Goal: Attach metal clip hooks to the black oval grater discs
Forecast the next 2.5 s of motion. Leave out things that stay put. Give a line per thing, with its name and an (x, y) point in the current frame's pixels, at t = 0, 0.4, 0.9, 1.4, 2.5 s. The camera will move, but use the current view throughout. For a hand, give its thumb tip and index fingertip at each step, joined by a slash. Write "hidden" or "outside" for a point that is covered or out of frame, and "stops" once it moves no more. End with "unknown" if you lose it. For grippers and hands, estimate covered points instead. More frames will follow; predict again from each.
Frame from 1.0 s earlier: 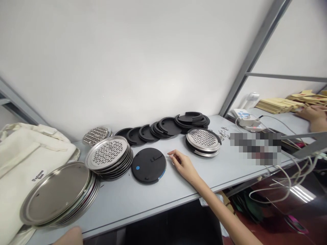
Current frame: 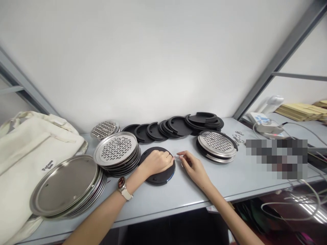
small metal clip hook: (176, 157) (171, 155) stops
left hand: (172, 159)/(167, 161) (169, 159)/(165, 160) (167, 159)/(168, 157) (170, 160)/(169, 158) (169, 154)/(169, 154)
right hand: (180, 156)/(177, 156) (174, 155)/(170, 154) (174, 153)/(171, 153) (174, 154)/(169, 154) (176, 156)/(174, 156)

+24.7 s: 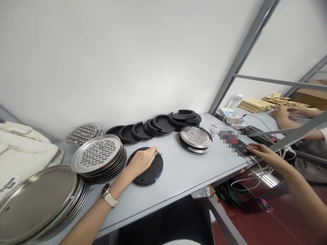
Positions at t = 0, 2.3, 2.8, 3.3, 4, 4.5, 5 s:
small metal clip hook: (160, 154) (160, 154) (160, 155) (160, 155) (155, 146) (152, 147) (157, 152)
left hand: (156, 153)/(155, 155) (156, 153)/(155, 155) (156, 154)/(156, 155) (156, 154)/(156, 155) (153, 149)/(152, 150) (151, 148)/(149, 146) (156, 156)/(155, 154)

